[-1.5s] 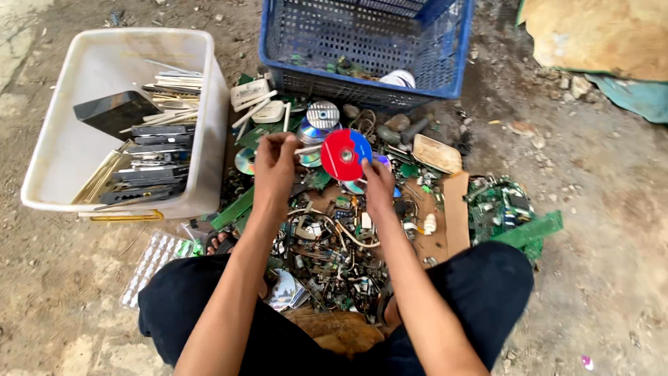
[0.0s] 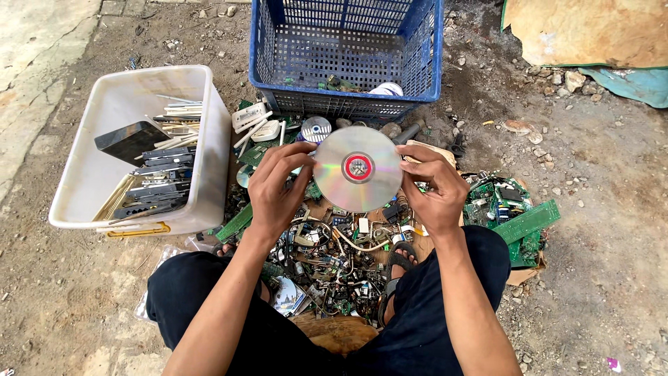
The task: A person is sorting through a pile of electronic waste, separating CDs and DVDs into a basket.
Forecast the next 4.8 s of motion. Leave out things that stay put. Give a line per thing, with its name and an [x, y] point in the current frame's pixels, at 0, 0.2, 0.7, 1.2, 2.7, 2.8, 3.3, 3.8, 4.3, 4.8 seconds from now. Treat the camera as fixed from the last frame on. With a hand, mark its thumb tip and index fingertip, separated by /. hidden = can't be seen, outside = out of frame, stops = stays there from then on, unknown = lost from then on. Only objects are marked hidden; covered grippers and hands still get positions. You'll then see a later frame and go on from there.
red and blue disc: [358, 168] [357, 157] [384, 121] [404, 78] [391, 94] stops
pale blue disc with skyline print: hidden [353, 187] [353, 187] [353, 187] [353, 187] [356, 185] [356, 197] [317, 130] [335, 127] [339, 127]
left hand: [312, 159]/[316, 161] [316, 163]/[313, 159] [312, 171]/[305, 147] [315, 185]/[308, 159] [308, 220]/[309, 192] [305, 221]/[305, 192] [307, 209]/[304, 193] [290, 142]/[269, 131] [302, 132]/[303, 124] [307, 137]/[303, 121]
right hand: [396, 165]/[400, 166] [394, 169]/[401, 165] [409, 110]/[403, 102] [422, 73]/[422, 71] [341, 203]/[354, 178] [346, 206]/[359, 187] [357, 207]/[356, 202] [340, 115]/[343, 113] [368, 133]/[368, 125] [373, 131]/[376, 120]

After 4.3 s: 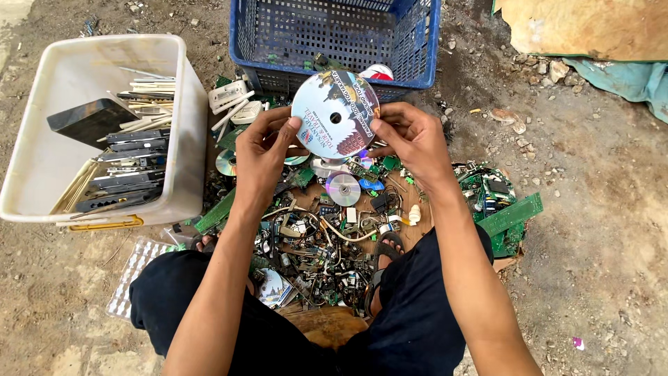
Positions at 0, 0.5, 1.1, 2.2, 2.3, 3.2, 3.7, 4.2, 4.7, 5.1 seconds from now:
pale blue disc with skyline print: [335, 116] [340, 116] [335, 127] [387, 55] [390, 63] [377, 73] stops
blue Ferdinand DVD: [343, 189] [343, 189] [343, 189] [343, 189] [343, 189] [343, 189] [348, 188] [324, 172] [324, 128] [332, 145]
left hand: [297, 121]/[297, 111] [303, 126]/[298, 108] [286, 126]/[294, 127] [297, 162]/[287, 140] [297, 165]/[287, 140] [291, 159]/[296, 150] [291, 163]/[289, 142] [282, 162]/[281, 143] [292, 147]/[290, 144] [295, 148]/[293, 146]
right hand: [371, 124]/[371, 115] [377, 122]/[380, 110] [380, 130]/[376, 135] [405, 51]/[407, 47] [409, 67]/[406, 62] [383, 76]/[386, 75] [339, 204]/[347, 190] [335, 175]/[338, 172] [347, 142]/[352, 133] [362, 148]/[366, 132]

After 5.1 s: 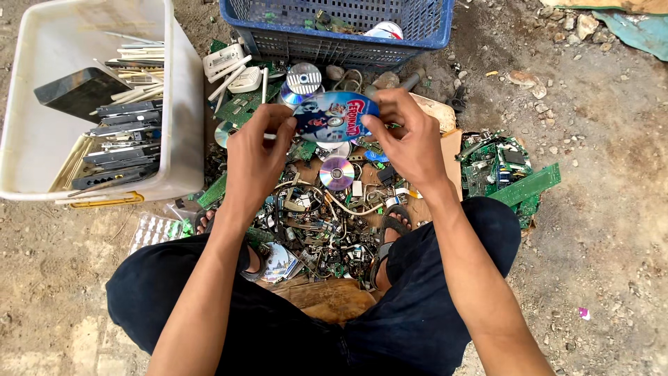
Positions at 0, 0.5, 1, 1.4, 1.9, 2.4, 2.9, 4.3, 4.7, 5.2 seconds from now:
blue Ferdinand DVD: [335, 117] [348, 119] [344, 129] [343, 113] [344, 115] [355, 86] outside [383, 33] stops
white CD-R with orange mark: [334, 147] [334, 147] [334, 147] [334, 147] [334, 147] [334, 147] [334, 147] [334, 147] [331, 132] [328, 93]
left hand: [293, 121]/[291, 118] [289, 125]/[295, 132] [283, 130]/[289, 121] [296, 125]/[293, 115] [297, 126]/[296, 114] [275, 122]/[281, 113] [272, 133]/[272, 126] [270, 138]/[272, 135] [267, 109]/[273, 108] [288, 97]/[286, 89]
right hand: [368, 120]/[373, 100] [387, 123]/[392, 134] [392, 126]/[394, 136] [377, 122]/[380, 109] [380, 121]/[383, 105] [397, 74]/[396, 63] outside [326, 144]/[340, 129] [339, 118]/[339, 117] [359, 76]/[355, 70]

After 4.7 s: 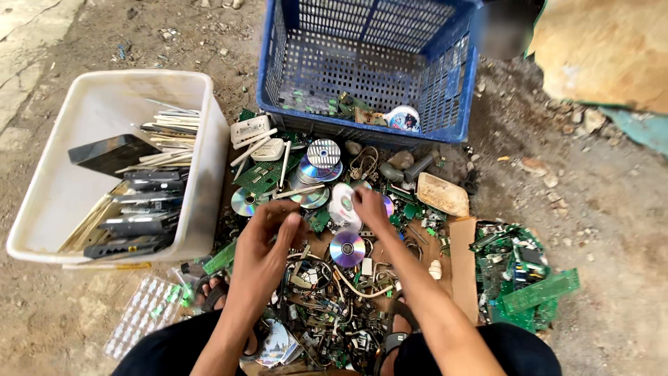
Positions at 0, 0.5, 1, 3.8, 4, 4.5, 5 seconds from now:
white CD-R with orange mark: [345, 205] [356, 205] [351, 203] [409, 123] stops
disc with striped photo label: [355, 190] [355, 190] [355, 190] [355, 190] [355, 190] [354, 197] [342, 213]
left hand: [296, 219]/[301, 212] [319, 212]/[315, 195] [314, 217]/[313, 202] [264, 269]/[268, 248] [284, 252]/[286, 236] [314, 242]/[316, 219] [315, 226]/[315, 206]
right hand: [355, 193]/[355, 191] [388, 190]/[383, 180] [385, 225]/[387, 212] [424, 125]/[422, 128] [360, 186]/[364, 187] [354, 210]/[352, 201] [362, 207]/[355, 204]

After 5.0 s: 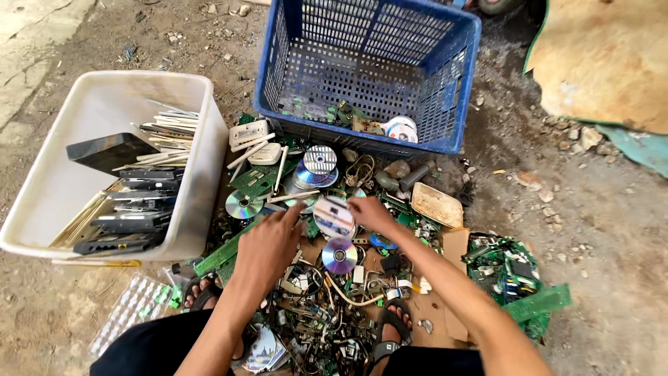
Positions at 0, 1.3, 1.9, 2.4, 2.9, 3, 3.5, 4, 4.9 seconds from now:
disc with striped photo label: [334, 217] [353, 243] [384, 192] [424, 115] [418, 115] [404, 127] stops
white disc with small black text: hidden hidden hidden [350, 197] [350, 197] [350, 197] [350, 197] [351, 205] [366, 196]
left hand: [303, 228]/[304, 207] [303, 217]/[307, 220] [323, 229]/[315, 208] [297, 226]/[288, 203] unknown
right hand: [355, 212]/[348, 209] [402, 215]/[401, 214] [415, 179]/[414, 166] [442, 120]/[441, 116] [434, 132]/[436, 129] [431, 134]/[433, 130] [374, 179]/[371, 183] [348, 220]/[346, 218] [407, 190]/[403, 182]

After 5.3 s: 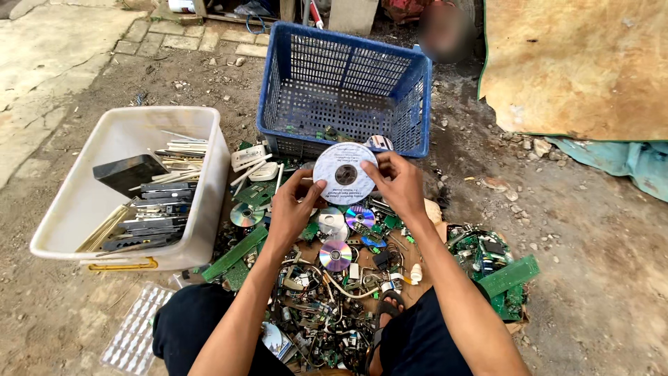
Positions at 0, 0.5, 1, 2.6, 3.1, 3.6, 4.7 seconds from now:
white disc with small black text: [345, 173] [338, 168] [338, 167] [393, 143] [377, 144] stops
white and blue disc with purple underside: [360, 218] [360, 218] [360, 218] [360, 218] [360, 218] [360, 218] [311, 187]
right hand: [364, 162]/[368, 162] [367, 152]/[361, 147] [353, 179]/[359, 159] [407, 141]/[407, 140] [404, 155]/[401, 151] [390, 150]/[390, 148] [326, 195]/[326, 199]

